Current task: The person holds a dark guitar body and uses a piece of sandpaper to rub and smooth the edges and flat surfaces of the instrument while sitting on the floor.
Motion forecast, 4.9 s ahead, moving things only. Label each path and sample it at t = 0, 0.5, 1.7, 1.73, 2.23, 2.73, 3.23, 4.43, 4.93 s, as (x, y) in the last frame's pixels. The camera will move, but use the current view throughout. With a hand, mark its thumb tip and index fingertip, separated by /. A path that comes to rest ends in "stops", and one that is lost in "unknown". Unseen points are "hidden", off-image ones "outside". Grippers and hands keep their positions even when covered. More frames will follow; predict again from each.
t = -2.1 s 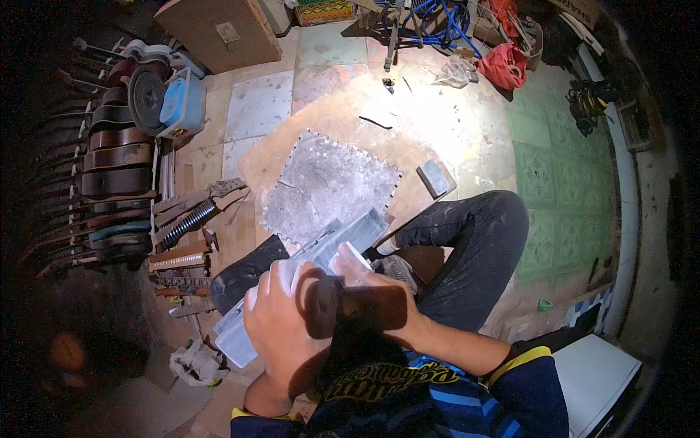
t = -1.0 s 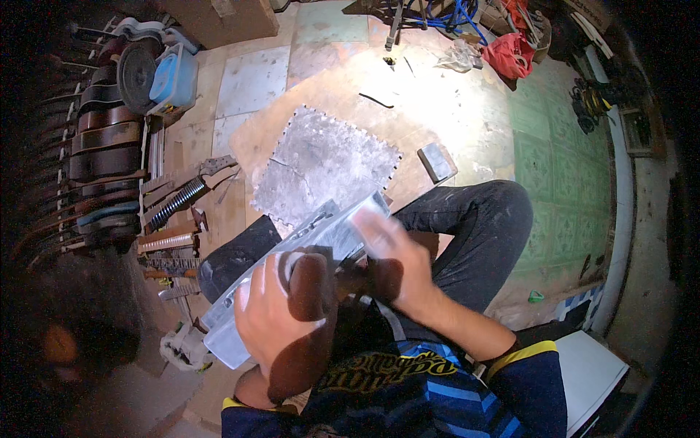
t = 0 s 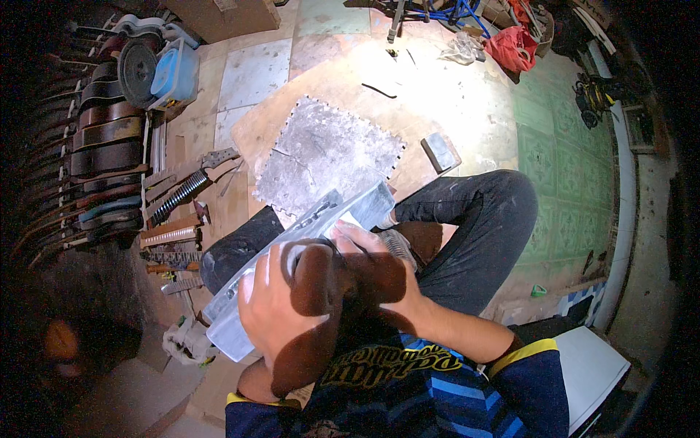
sandpaper pad: (348, 231) (348, 230) (373, 225) (378, 217) (389, 207) (369, 215) (352, 219) (371, 226) (377, 218)
left hand: (326, 276)/(313, 248) (328, 279)/(288, 243) (321, 272)/(294, 251) (322, 270)/(293, 250) (313, 276)/(292, 251) (312, 277)/(283, 245) (317, 277)/(284, 251) (315, 281)/(300, 254) (327, 279)/(309, 266)
right hand: (343, 278)/(334, 238) (360, 255)/(351, 221) (376, 241)/(370, 209) (376, 242)/(368, 212) (380, 234)/(372, 207) (361, 261)/(357, 220) (353, 262)/(342, 223) (383, 240)/(373, 198) (391, 240)/(378, 197)

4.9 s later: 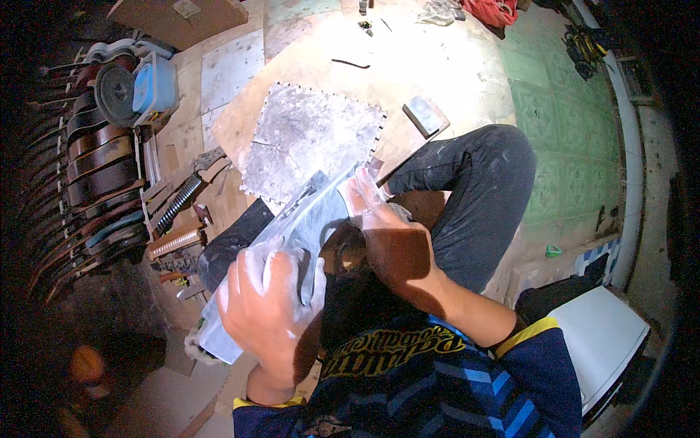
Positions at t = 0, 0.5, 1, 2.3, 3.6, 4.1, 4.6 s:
sandpaper pad: (357, 195) (354, 198) (350, 196) (352, 191) (351, 176) (353, 172) (350, 170)
right hand: (376, 217)/(353, 173) (375, 223)/(349, 182) (370, 220)/(344, 177) (364, 227)/(352, 190) (368, 204)/(349, 164) (360, 214)/(343, 172) (354, 218)/(334, 176)

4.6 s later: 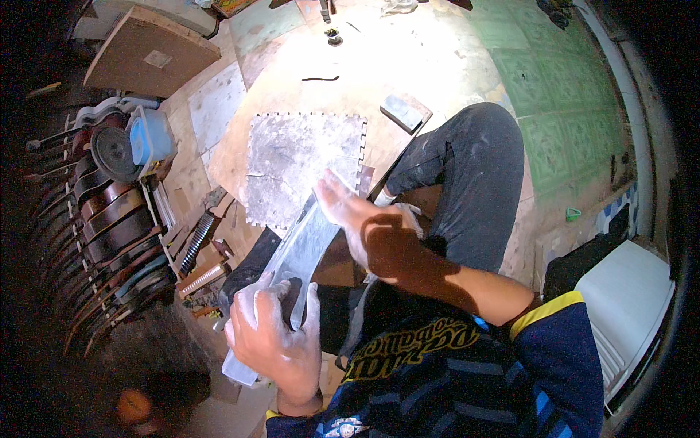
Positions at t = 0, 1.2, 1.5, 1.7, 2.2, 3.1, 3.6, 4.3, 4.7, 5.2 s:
dark grey guitar body: (291, 274) (288, 272) (287, 269) (289, 264) (290, 263) (269, 274) (271, 250) (271, 262) (270, 264) (291, 195)
sandpaper pad: (331, 191) (323, 208) (297, 243) (283, 274) (282, 270) (299, 237) (338, 150) (347, 176) (344, 174) (371, 123)
left hand: (307, 293)/(283, 292) (297, 290)/(270, 285) (293, 294)/(263, 280) (294, 304)/(247, 259) (291, 302)/(237, 251) (276, 311)/(221, 242) (256, 320)/(184, 277) (218, 339)/(224, 311) (229, 350)/(223, 320) (235, 259)/(235, 237)
right hand: (346, 234)/(316, 201) (337, 249)/(300, 225) (333, 272)/(286, 251) (328, 291)/(276, 273) (317, 285)/(271, 267) (332, 252)/(280, 220) (339, 164)/(315, 141) (325, 176)/(329, 180) (323, 171)/(325, 187) (351, 113)/(353, 128)

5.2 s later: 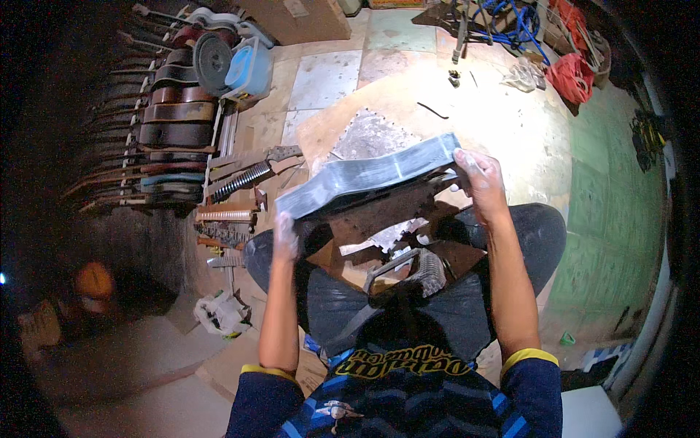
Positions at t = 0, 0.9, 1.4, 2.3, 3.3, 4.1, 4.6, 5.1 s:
dark grey guitar body: (370, 188) (376, 181) (383, 189) (379, 187) (383, 193) (377, 190) (380, 189) (387, 174)
sandpaper pad: (464, 171) (467, 167) (449, 147) (441, 146) (446, 150) (441, 147) (437, 151) (434, 184)
left hand: (286, 211)/(296, 194) (377, 192)/(350, 160) (427, 158)/(424, 143) (429, 159)/(426, 150) (429, 161)/(425, 153) (427, 156)/(419, 148) (426, 157)/(415, 138) (418, 151)/(397, 121)
right hand: (454, 154)/(448, 167) (464, 146)/(458, 157) (456, 176)/(445, 137) (464, 180)/(446, 140) (455, 178)/(447, 140) (454, 173)/(441, 135) (450, 174)/(440, 135) (448, 202)/(436, 168)

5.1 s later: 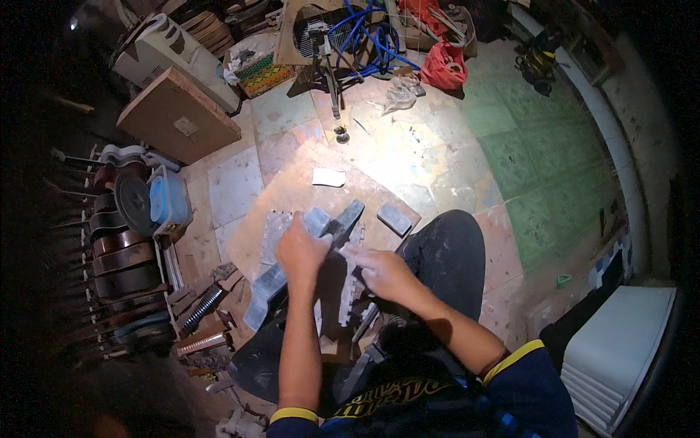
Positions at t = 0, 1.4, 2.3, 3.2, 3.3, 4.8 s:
dark grey guitar body: (310, 265) (297, 255) (325, 292) (321, 290) (317, 291) (283, 253)
sandpaper pad: (350, 255) (314, 205) (385, 221) (380, 222) (373, 233) (387, 209)
left hand: (326, 233)/(297, 215) (280, 192)/(294, 199) (372, 261)/(336, 229) (361, 260)/(329, 228) (358, 260)/(327, 227) (253, 278)/(227, 272)
right hand: (369, 263)/(346, 241) (335, 225)/(317, 197) (402, 246)/(376, 229) (391, 245)/(366, 221) (387, 247)/(362, 224) (389, 223)/(382, 205)

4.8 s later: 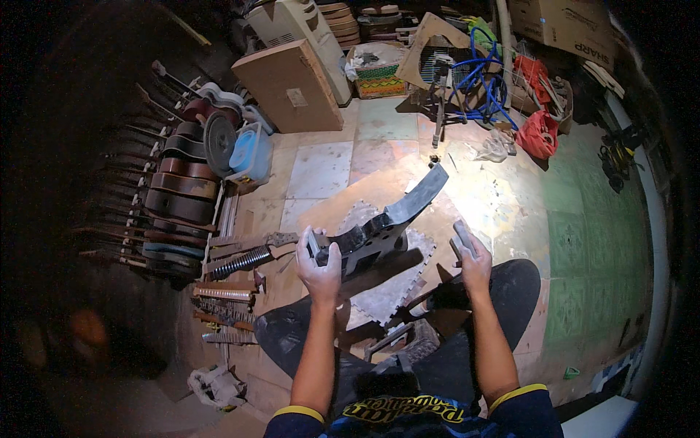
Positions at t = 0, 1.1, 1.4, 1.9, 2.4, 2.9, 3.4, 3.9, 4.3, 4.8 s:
dark grey guitar body: (370, 235) (396, 255) (393, 253) (395, 254) (400, 251) (389, 250) (397, 248) (390, 246) (382, 253) (365, 248)
sandpaper pad: (463, 237) (352, 271) (357, 281) (360, 273) (355, 277) (349, 281) (357, 268) (375, 263) (356, 288) (460, 225)
left hand: (332, 246)/(312, 230) (321, 281)/(330, 260) (320, 280)/(333, 256) (322, 276)/(336, 254) (331, 277)/(342, 250) (318, 291)/(333, 255) (328, 282)/(348, 242) (359, 276)/(340, 265) (345, 286)/(340, 276) (310, 271)/(311, 259)
right hand: (460, 249)/(460, 232) (358, 305)/(343, 268) (363, 311)/(346, 276) (365, 308)/(343, 274) (368, 303)/(349, 270) (362, 304)/(341, 265) (371, 302)/(349, 265) (383, 292)/(365, 259) (374, 315)/(347, 280) (458, 241)/(458, 218)

